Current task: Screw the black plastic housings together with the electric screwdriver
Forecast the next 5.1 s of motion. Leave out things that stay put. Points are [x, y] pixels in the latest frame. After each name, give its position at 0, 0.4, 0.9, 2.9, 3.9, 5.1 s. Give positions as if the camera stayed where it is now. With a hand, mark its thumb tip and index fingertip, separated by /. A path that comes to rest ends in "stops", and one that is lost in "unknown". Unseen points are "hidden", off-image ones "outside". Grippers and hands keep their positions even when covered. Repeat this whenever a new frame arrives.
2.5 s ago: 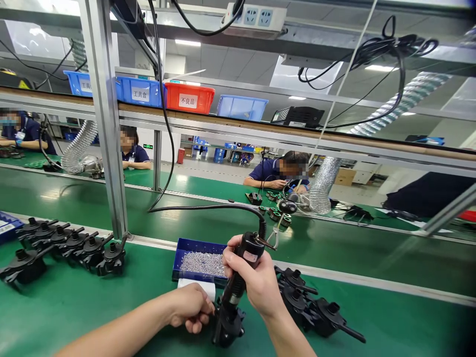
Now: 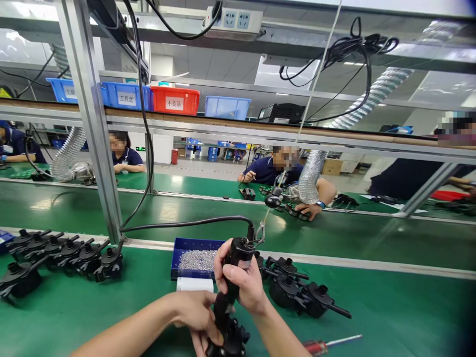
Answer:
black electric screwdriver: [231, 280] [252, 285] [244, 280] [236, 285] [230, 282] [232, 277]
black plastic housing: [229, 339] [230, 332] [231, 324] [230, 335] hidden hidden
left hand: [254, 349]/[256, 320] [241, 311]/[238, 301] [236, 260]/[232, 255] [256, 326]/[240, 316] unknown
right hand: [251, 265]/[250, 256] [271, 262]/[270, 257] [258, 255]/[256, 254] [248, 264]/[249, 260] [278, 269]/[244, 254] [258, 274]/[245, 256]

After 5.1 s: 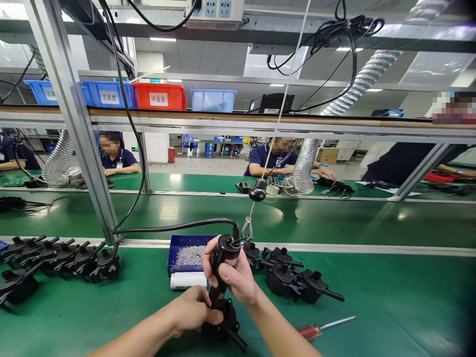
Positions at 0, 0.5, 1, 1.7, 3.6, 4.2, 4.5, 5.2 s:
black electric screwdriver: [222, 272] [228, 272] [225, 277] [243, 274] [232, 269] [222, 270] [225, 266] [229, 263]
black plastic housing: hidden [216, 330] [216, 330] [216, 330] [224, 322] [229, 326] [229, 320] [231, 317]
right hand: [247, 268]/[236, 251] [241, 257]/[236, 244] [245, 254]/[238, 243] [258, 249]/[258, 240] [249, 251]/[249, 244] [232, 252]/[238, 252] [237, 257]/[240, 249] [236, 252]/[240, 243]

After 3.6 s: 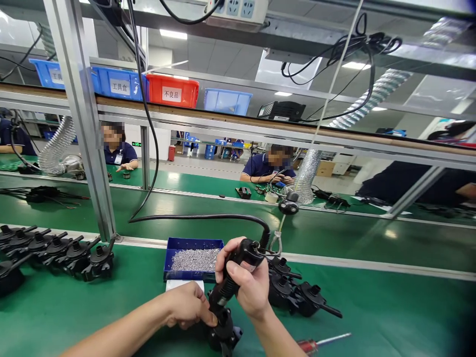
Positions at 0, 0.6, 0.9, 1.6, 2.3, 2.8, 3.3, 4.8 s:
black electric screwdriver: [234, 277] [224, 277] [228, 273] [232, 270] [238, 278] [236, 280] [226, 279] [250, 270]
black plastic housing: [224, 334] [227, 337] [229, 332] [232, 329] [220, 317] [220, 316] [221, 321] [218, 308]
left hand: [249, 325]/[234, 317] [250, 328]/[242, 325] [252, 328]/[243, 326] [254, 326]/[245, 318] [256, 346]/[250, 277] [257, 349]/[257, 291] [258, 353]/[258, 296] [247, 342]/[246, 282]
right hand: [254, 259]/[254, 251] [236, 258]/[242, 258] [241, 264]/[244, 256] [240, 259]/[244, 249] [255, 261]/[258, 252] [244, 269]/[250, 267] [234, 268]/[240, 263] [257, 263]/[264, 257]

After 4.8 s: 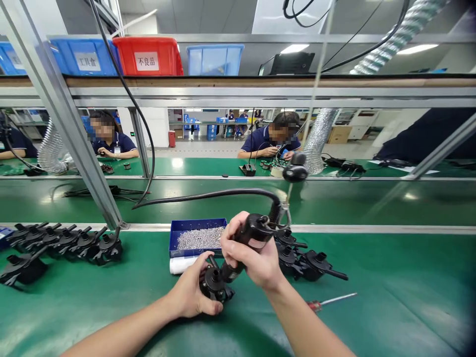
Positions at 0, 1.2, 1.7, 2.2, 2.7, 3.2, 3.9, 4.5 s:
black electric screwdriver: [244, 248] [232, 256] [223, 246] [229, 246] [227, 246] [220, 245] [294, 226] [294, 228]
black plastic housing: [214, 285] [220, 295] [223, 298] [222, 299] [222, 300] [219, 298] [215, 285] [216, 283]
left hand: [251, 309]/[249, 257] [259, 320]/[248, 261] [263, 324]/[252, 260] [257, 323]/[254, 268] [259, 327]/[254, 269] [260, 324]/[248, 264] [248, 302]/[241, 271] [230, 276]/[241, 272]
right hand: [250, 240]/[258, 234] [243, 241]/[249, 234] [229, 236]/[236, 231] [234, 243]/[242, 238] [232, 243]/[239, 241] [227, 235]/[236, 237] [298, 209]/[310, 208] [294, 212]/[307, 214]

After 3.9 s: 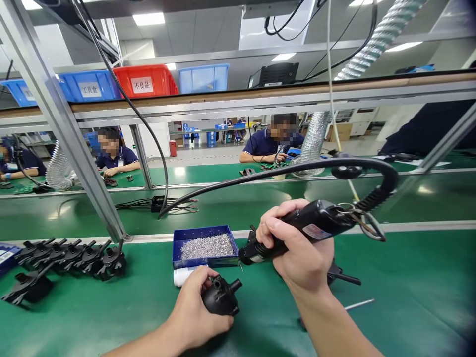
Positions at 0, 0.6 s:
left hand: [255, 315]/[247, 282] [235, 287]/[246, 283]

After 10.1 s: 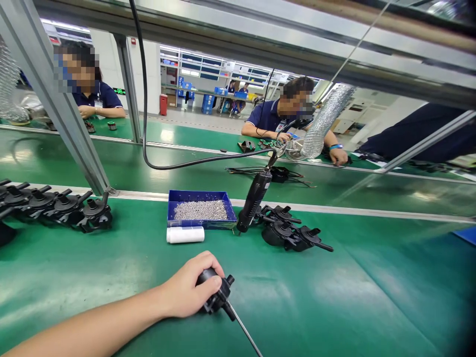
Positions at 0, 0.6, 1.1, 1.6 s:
black plastic housing: [214, 292] [212, 299] [217, 326] [213, 319]
black plastic housing: [277, 234] [277, 234] [277, 234] [250, 268]
left hand: [250, 279]/[248, 278] [250, 289]/[253, 293] [266, 316]/[254, 321] [260, 293]/[253, 244]

